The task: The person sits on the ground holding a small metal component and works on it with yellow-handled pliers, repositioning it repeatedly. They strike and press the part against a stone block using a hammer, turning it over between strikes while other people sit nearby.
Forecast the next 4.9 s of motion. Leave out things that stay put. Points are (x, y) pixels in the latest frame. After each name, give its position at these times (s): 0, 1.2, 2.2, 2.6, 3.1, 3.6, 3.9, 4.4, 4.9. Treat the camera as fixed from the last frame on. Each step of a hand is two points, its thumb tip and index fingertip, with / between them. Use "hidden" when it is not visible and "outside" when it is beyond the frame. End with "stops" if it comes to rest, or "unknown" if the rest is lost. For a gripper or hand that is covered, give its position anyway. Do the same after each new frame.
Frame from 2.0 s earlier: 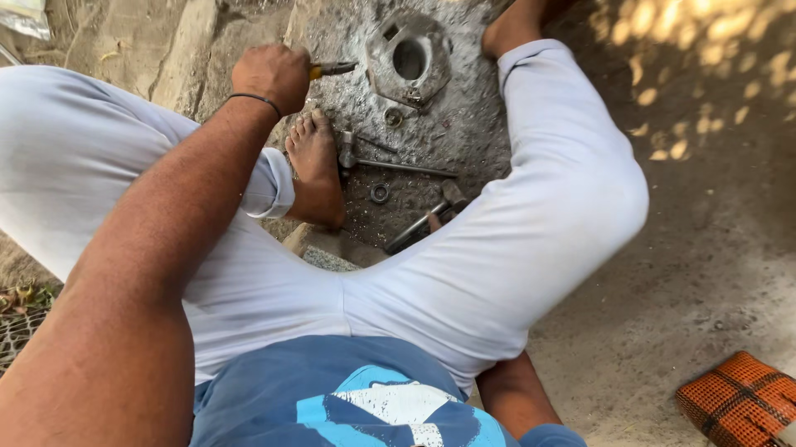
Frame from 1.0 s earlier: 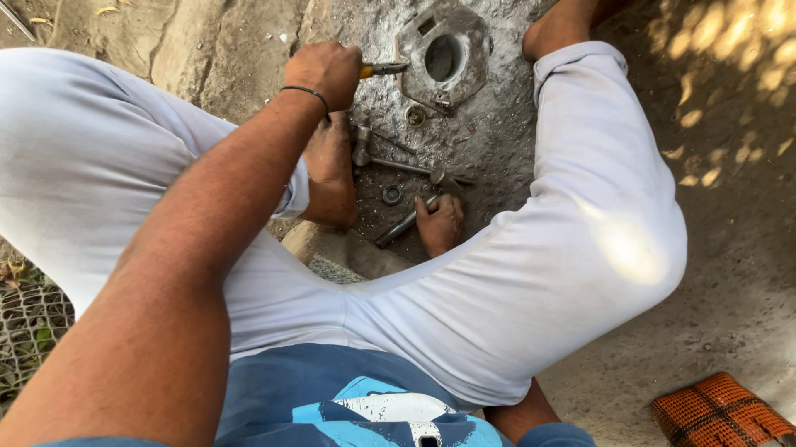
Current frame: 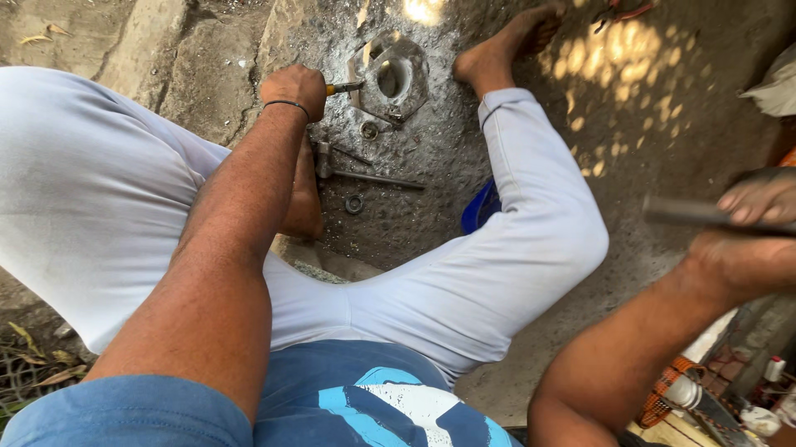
yellow-handled pliers: (336, 88) (340, 93) (328, 98) (327, 99) (322, 106) (325, 105) (325, 106) (369, 72) (353, 90)
large metal-handled hammer: (721, 215) (396, 101) (350, 154) (364, 164) stops
tiny metal piece: hidden hidden hidden hidden hidden hidden hidden (478, 34) (459, 73)
left hand: (313, 104)/(310, 98) (325, 114)/(319, 114) (307, 122)/(310, 112) (323, 122)/(319, 107) (318, 127)/(315, 116) (316, 125)/(317, 121) (312, 125)/(317, 120) (356, 94)/(346, 85) (326, 96)/(321, 93)
right hand: outside/(760, 203) (388, 80)/(380, 113) (353, 151)/(373, 140) (434, 44)/(440, 35) (427, 44)/(437, 40) (425, 51)/(429, 40) (424, 38)/(429, 37) (486, 35)/(486, 23) (464, 78)/(460, 66)

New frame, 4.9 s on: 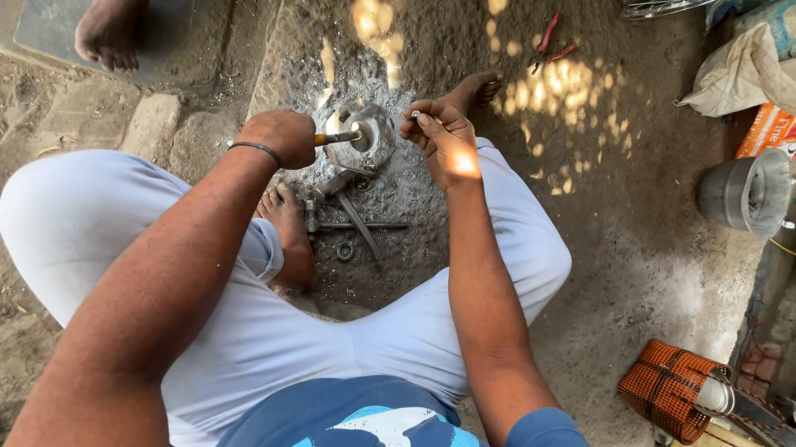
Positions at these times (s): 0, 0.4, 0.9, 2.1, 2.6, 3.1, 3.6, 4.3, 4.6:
yellow-handled pliers: (326, 139) (328, 129) (339, 129) (312, 164) (276, 143) stops
large metal-handled hammer: (350, 210) (350, 210) (350, 210) (350, 210) (350, 210) (350, 210) (346, 203) (367, 154) (370, 154)
tiny metal piece: (415, 114) (409, 107) (406, 103) (397, 99) (379, 112) (363, 106) (334, 135) hidden hidden
left hand: (304, 149)/(300, 148) (303, 146)/(303, 145) (330, 151)/(323, 146) (294, 174)/(292, 174) (373, 112)/(369, 99) (363, 104)/(357, 99) (340, 138)/(344, 132) (342, 144)/(343, 137) (343, 144)/(343, 135)
right hand: (420, 118)/(416, 109) (408, 115)/(406, 107) (415, 107)/(414, 101) (403, 104)/(400, 96) (383, 112)/(381, 108) (372, 113)/(369, 105) (338, 219)/(355, 196) (352, 142)/(353, 161) (353, 138)/(355, 156)

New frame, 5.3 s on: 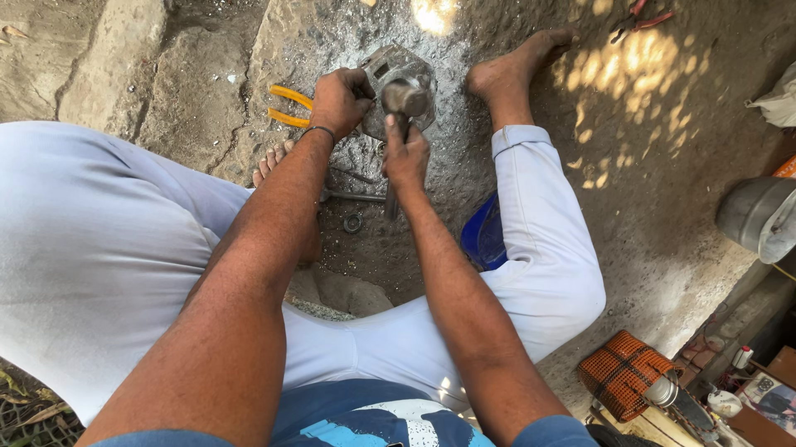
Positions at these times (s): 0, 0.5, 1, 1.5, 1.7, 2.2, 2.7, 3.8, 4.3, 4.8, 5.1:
large metal-handled hammer: (402, 122) (415, 120) (397, 127) (406, 120) (398, 124) (399, 125) (401, 127) (361, 169) stops
left hand: (373, 100)/(374, 94) (373, 101)/(374, 93) (374, 99)/(375, 94) (373, 102)/(373, 93) (371, 102)/(371, 92) (368, 103)/(370, 95) (369, 104)/(368, 96) (378, 108)/(372, 99) (327, 70)/(326, 64) (299, 100)/(298, 93) (276, 115)/(272, 108)
right hand: (387, 106)/(385, 123) (396, 100)/(392, 113) (389, 103)/(388, 120) (392, 103)/(389, 119) (388, 103)/(388, 114) (385, 105)/(386, 123) (383, 109)/(390, 128) (383, 119)/(394, 98) (554, 105)/(579, 97) (553, 264)/(552, 265) (464, 265)/(475, 256)

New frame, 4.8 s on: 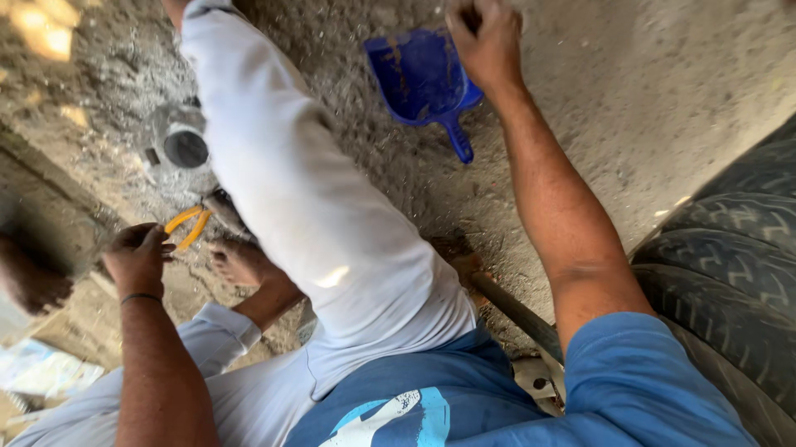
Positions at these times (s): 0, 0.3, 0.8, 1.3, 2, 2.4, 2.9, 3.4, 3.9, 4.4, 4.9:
round metal component: hidden hidden hidden hidden (259, 167) (282, 159) outside (46, 189) outside outside outside
blue plastic dustpan: (423, 79) (426, 78) (496, 77) (500, 64) (500, 64) (500, 64) (500, 64) (500, 64) hidden hidden hidden
left hand: (162, 222)/(160, 218) (176, 240)/(174, 239) (163, 233)/(170, 222) (199, 237)/(185, 236) (216, 231)/(212, 229) (218, 227)/(216, 224) (152, 196)/(134, 190) (56, 231)/outside outside outside outside
right hand: (448, 29)/(454, 28) (425, 129)/(426, 108) (477, 94)/(478, 84) (364, 166)/(366, 146) (268, 177)/(260, 165) (276, 162)/(275, 154) outside (104, 140)/(79, 128) (192, 150)/(199, 145) (177, 246)/(160, 213) (165, 238)/(167, 221)

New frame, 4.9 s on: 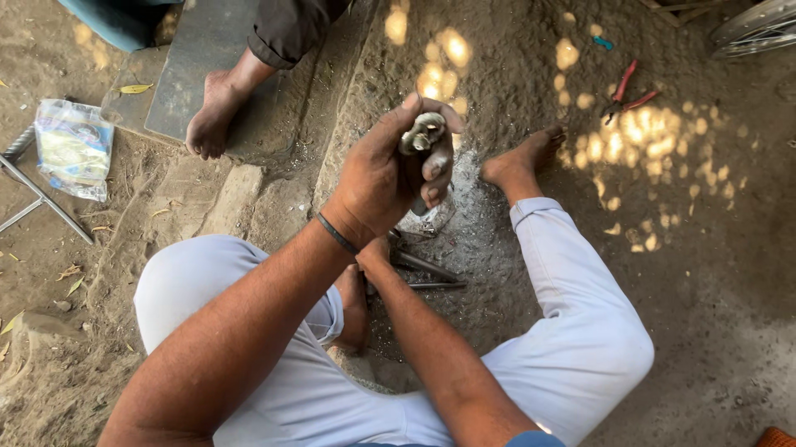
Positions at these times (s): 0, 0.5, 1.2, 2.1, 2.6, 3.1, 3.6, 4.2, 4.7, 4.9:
yellow-handled pliers: hidden (396, 228) (450, 244) (437, 243) (435, 242) (429, 255) (424, 257) (436, 233) (434, 235) (432, 240)
round metal component: (423, 132) (385, 118) (417, 154) (439, 170) (440, 171) (429, 183) (430, 174) (413, 157) (424, 170) (429, 175)
left hand: (406, 97)/(453, 130) (343, 56)/(402, 119) (395, 100)/(430, 157) (440, 135)/(443, 178) (445, 145)/(445, 178) (431, 115)/(440, 182) (423, 120)/(439, 175) (403, 105)/(415, 139) (454, 158)/(433, 185) (465, 186)/(427, 193)
right hand: (345, 227)/(353, 219) (406, 254)/(410, 238) (469, 303)/(440, 253) (468, 288)/(429, 255) (466, 284)/(429, 255) (463, 289)/(444, 306) (457, 289)/(438, 312) (429, 259)/(412, 257) (426, 264)/(417, 246) (426, 264)/(416, 253)

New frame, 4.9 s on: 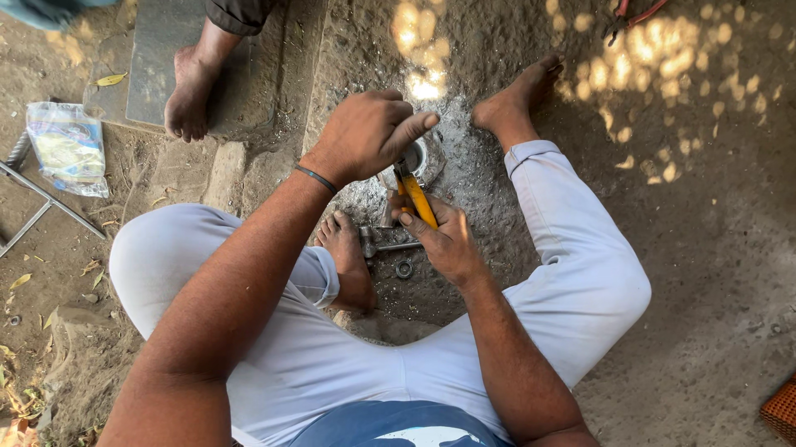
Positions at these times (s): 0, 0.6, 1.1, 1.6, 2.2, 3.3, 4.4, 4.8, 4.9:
yellow-handled pliers: (412, 190) (414, 189) (407, 196) (418, 184) (445, 171) (329, 162) (339, 168) stops
large metal-handled hammer: (388, 217) hidden hidden hidden hidden (411, 211) (400, 224) (402, 170) (386, 177)
round metal component: (389, 116) (406, 130) (409, 121) (412, 113) (448, 110) (370, 154) (379, 167) (381, 165) hidden
left hand: (430, 123)/(397, 140) (430, 125)/(425, 117) (435, 111)/(429, 64) (449, 122)/(416, 44) (466, 192)/(446, 168) (330, 162)/(326, 164) (336, 165)/(330, 159) (342, 161)/(334, 159) (344, 161)/(336, 157)
right hand: (403, 213)/(394, 205) (420, 215)/(414, 230) (403, 207)/(387, 204) (403, 204)/(394, 197) (419, 196)/(423, 190) (410, 216)/(423, 210) (388, 227)/(400, 224) (386, 186)/(391, 190) (381, 189)/(390, 192)

